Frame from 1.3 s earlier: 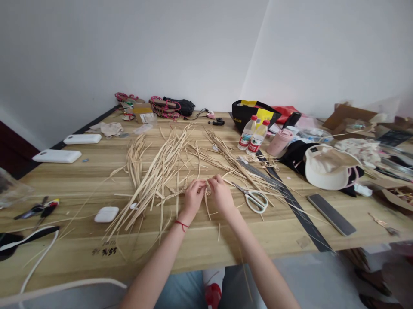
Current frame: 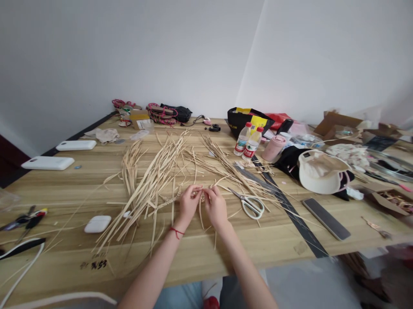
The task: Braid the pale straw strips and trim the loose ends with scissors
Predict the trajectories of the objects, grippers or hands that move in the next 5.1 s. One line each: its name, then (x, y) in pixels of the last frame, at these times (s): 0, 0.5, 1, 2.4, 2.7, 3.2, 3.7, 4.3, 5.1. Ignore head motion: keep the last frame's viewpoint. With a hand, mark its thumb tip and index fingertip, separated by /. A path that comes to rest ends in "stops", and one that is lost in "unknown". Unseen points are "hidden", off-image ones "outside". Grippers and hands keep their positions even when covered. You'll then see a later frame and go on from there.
right hand: (206, 195)/(201, 191) (207, 194)/(203, 194) (209, 186)/(207, 189) (204, 189)/(202, 190) (202, 190)/(201, 190) (202, 188)/(202, 188) (201, 188)/(201, 187) (208, 187)/(205, 187) (211, 190)/(209, 191)

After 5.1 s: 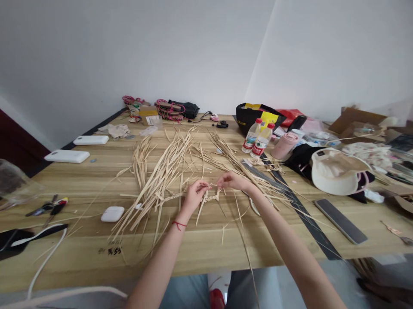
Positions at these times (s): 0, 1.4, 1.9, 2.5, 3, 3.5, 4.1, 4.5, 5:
left hand: (209, 188)/(208, 186) (213, 193)/(212, 191) (213, 194)/(212, 192) (210, 190)/(206, 189) (211, 190)/(210, 186) (211, 191)/(212, 187) (212, 193)/(215, 190) stops

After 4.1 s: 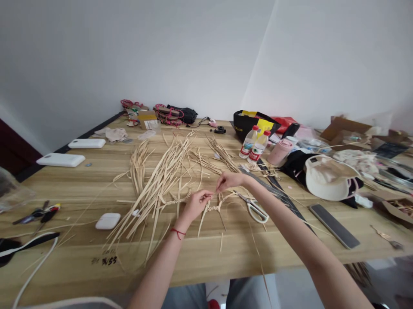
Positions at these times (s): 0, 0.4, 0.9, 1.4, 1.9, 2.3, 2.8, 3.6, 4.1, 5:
left hand: (211, 199)/(214, 196) (209, 197)/(213, 194) (211, 198)/(215, 197) (212, 199)/(214, 198) (209, 194)/(207, 193) (208, 192)/(206, 191) (207, 191)/(205, 191) (208, 193)/(206, 192) (208, 194)/(206, 192) (207, 194)/(209, 192)
right hand: (219, 194)/(217, 192) (218, 194)/(216, 195) (220, 194)/(216, 195) (217, 194)/(215, 195) (213, 192)/(212, 193) (212, 192)/(211, 193) (211, 192)/(210, 191) (212, 194)/(209, 194) (212, 193)/(210, 193) (211, 196)/(210, 194)

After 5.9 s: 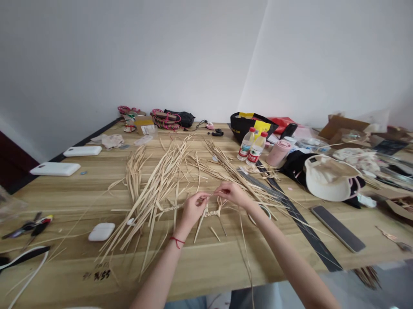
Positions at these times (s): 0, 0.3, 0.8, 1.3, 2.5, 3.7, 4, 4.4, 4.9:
left hand: (209, 201)/(210, 197) (209, 201)/(211, 198) (211, 203)/(213, 200) (211, 203)/(213, 198) (202, 197)/(202, 194) (212, 200)/(208, 199) (193, 182)/(190, 182) (214, 200)/(215, 201) (210, 197)/(212, 199)
right hand: (217, 195)/(215, 195) (218, 192)/(216, 195) (211, 195)/(209, 195) (211, 197)/(209, 198) (208, 203)/(208, 196) (215, 197)/(213, 195) stops

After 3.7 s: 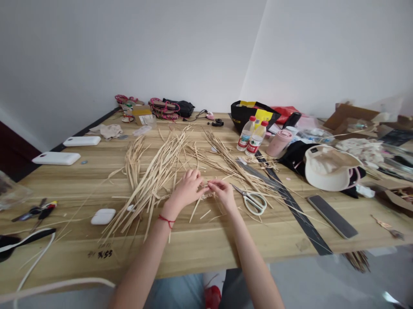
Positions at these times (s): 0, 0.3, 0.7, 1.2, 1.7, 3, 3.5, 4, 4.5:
left hand: (208, 188)/(204, 187) (189, 171)/(186, 170) (209, 188)/(210, 189) (205, 185)/(207, 187) (207, 183)/(207, 186) (204, 188)/(209, 182) (208, 188)/(208, 184) stops

